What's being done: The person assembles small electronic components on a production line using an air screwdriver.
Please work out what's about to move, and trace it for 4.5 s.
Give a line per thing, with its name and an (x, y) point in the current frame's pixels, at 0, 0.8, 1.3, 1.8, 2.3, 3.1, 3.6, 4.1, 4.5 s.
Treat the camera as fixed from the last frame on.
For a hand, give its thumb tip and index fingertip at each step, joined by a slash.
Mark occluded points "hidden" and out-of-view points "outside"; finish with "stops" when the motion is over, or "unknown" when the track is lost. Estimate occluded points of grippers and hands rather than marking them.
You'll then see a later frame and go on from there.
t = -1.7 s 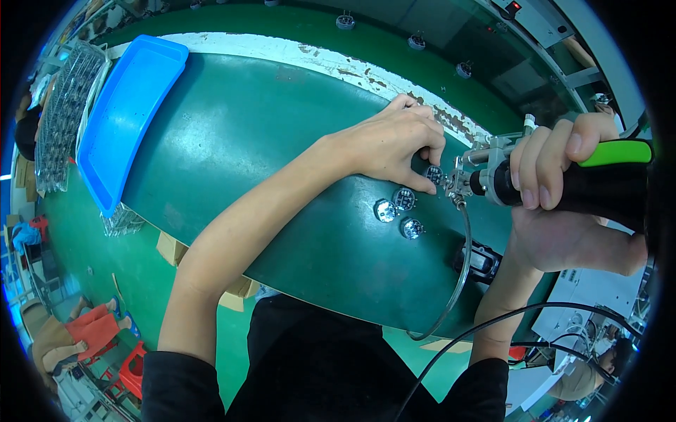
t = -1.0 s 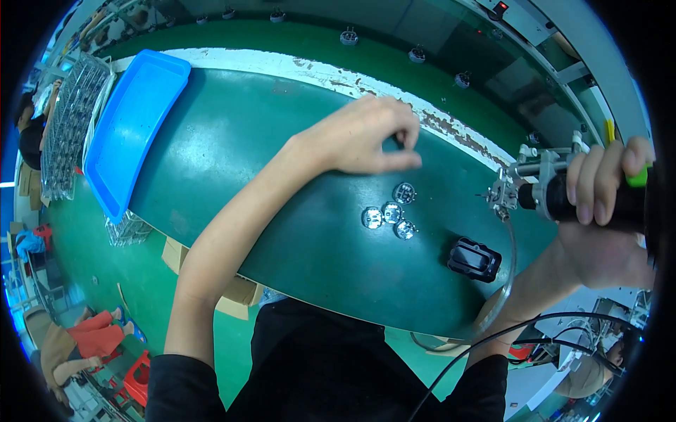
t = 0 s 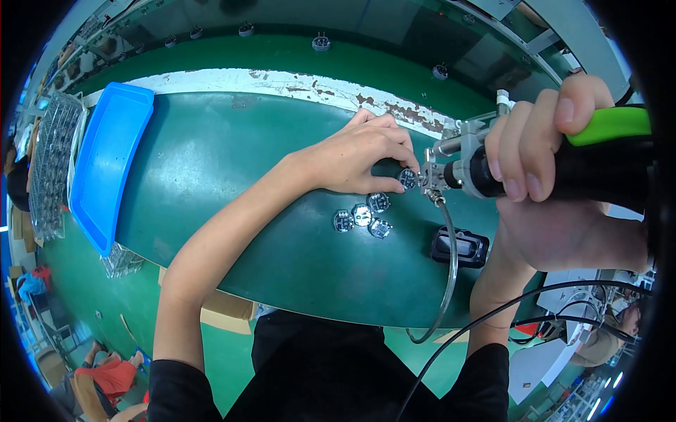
black and green air screwdriver: (560, 164) (539, 149) (524, 139) (525, 120) (540, 97) (581, 189) (561, 175) (544, 165) (541, 161)

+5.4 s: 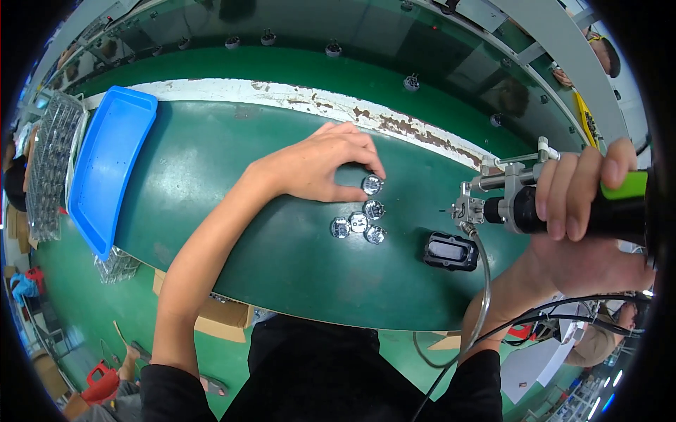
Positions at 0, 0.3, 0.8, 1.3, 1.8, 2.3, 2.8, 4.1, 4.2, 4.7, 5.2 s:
black and green air screwdriver: (576, 208) (579, 181) (558, 150) (554, 183) (525, 171) (539, 182) (561, 189) (568, 192) (568, 193) hidden hidden
small round electronic component: (372, 185) (362, 206) stops
small round electronic component: (334, 49) (334, 49) (376, 78) (403, 194) stops
left hand: (363, 195)/(376, 175) (351, 82)/(336, 69) (378, 89)/(367, 73) (391, 213)/(398, 191) (391, 212)/(393, 188) (391, 212)/(395, 188) (403, 201)/(403, 192) (402, 191)/(404, 185) (404, 189)/(407, 184) (405, 192)/(404, 186) (402, 201)/(405, 184)

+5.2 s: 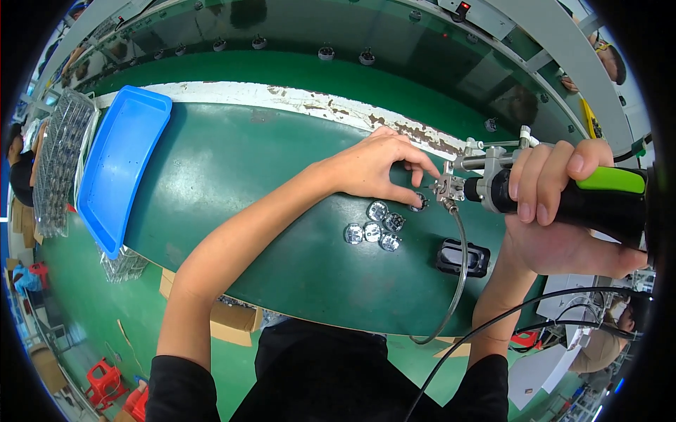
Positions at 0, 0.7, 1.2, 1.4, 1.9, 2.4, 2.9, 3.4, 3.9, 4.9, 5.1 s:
black and green air screwdriver: hidden (537, 172) (528, 166) (525, 159) (580, 209) (540, 202) (532, 191) (569, 226) (573, 231) (557, 211) (540, 194)
small round electronic component: (418, 202) (418, 201) (418, 200) (414, 201) (414, 198) (413, 198) (413, 197) (413, 196) (374, 227) stops
small round electronic component: (326, 53) (326, 53) (326, 53) (326, 53) (326, 53) (326, 53) (326, 53) (326, 53) (326, 53) (406, 211) (404, 214)
left hand: (415, 207)/(418, 190) (405, 215)/(403, 194) (405, 215)/(400, 192) (403, 216)/(402, 194) (405, 215)/(407, 187) (405, 217)/(407, 189) (406, 215)/(408, 189) (404, 214)/(406, 189) (391, 125)/(385, 105) (400, 220)/(408, 196) (399, 223)/(406, 200)

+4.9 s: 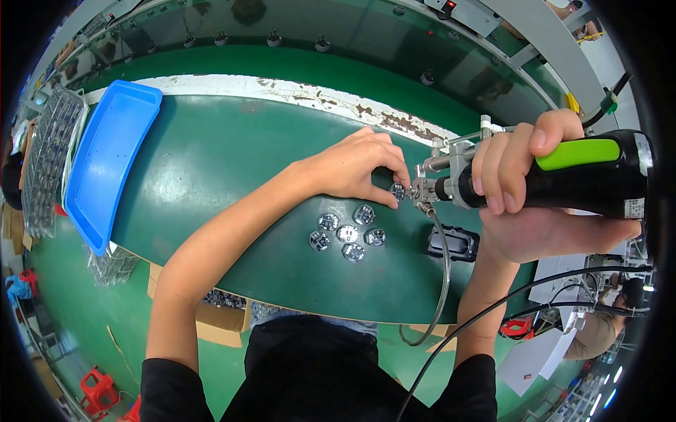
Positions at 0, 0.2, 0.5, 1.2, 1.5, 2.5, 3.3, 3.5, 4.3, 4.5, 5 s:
black and green air screwdriver: (544, 177) (527, 164) (515, 160) (498, 128) (507, 145) (512, 166) (512, 165) (511, 163) (504, 157) (567, 216) (562, 144)
small round electronic component: (397, 191) (394, 193) (393, 194) (395, 194) (397, 195) (395, 190) (395, 191) (394, 191) (394, 190) (387, 203) (374, 208)
small round electronic component: (275, 40) (275, 40) (275, 40) (275, 40) (275, 40) (275, 40) (275, 40) (275, 40) (275, 40) (275, 40) (354, 54)
left hand: (389, 208)/(396, 185) (388, 211)/(394, 188) (388, 211)/(391, 188) (388, 212)/(387, 188) (388, 211)/(388, 185) (388, 209)/(391, 182) (389, 209)/(392, 181) (389, 209)/(392, 182) (388, 209)/(387, 184) (378, 219)/(383, 194) (364, 63)/(342, 48)
right hand: (638, 245)/(542, 126) (631, 224)/(521, 117) (623, 218)/(504, 116) (625, 193)/(484, 98) (634, 192)/(477, 90) (636, 222)/(496, 120) (629, 197)/(501, 121) unknown

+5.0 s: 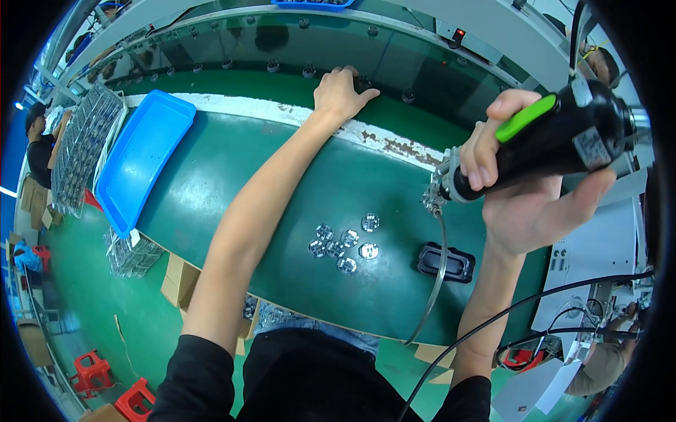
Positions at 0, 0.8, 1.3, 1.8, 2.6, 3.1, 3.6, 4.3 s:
black and green air screwdriver: (528, 148) (493, 167) (472, 162) (454, 144) (498, 185) (467, 168) (462, 167) (451, 159)
small round electronic component: (362, 83) (383, 198) (381, 202) (381, 202) (380, 200) (381, 200) hidden hidden
left hand: (375, 92)/(356, 77) (386, 217)/(396, 199) (385, 221)/(392, 204) (385, 221)/(390, 201) stops
right hand: (625, 185)/(500, 96) (552, 129)/(489, 130) (530, 114)/(467, 122) (494, 86)/(444, 103) (586, 153)/(527, 124) (538, 132)/(469, 132) (528, 122)/(464, 129) (519, 115)/(455, 127)

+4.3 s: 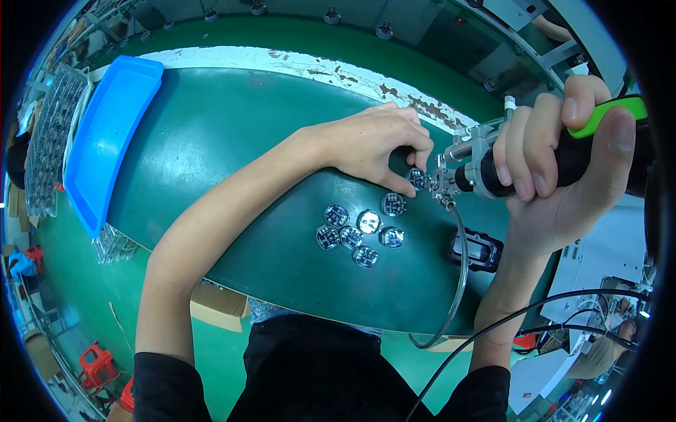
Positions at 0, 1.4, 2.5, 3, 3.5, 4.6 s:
black and green air screwdriver: (555, 155) (607, 177) (570, 168) (562, 154) (588, 193) (564, 172)
small round electronic component: (384, 32) (455, 80) (450, 191) (454, 191) (455, 185) hidden

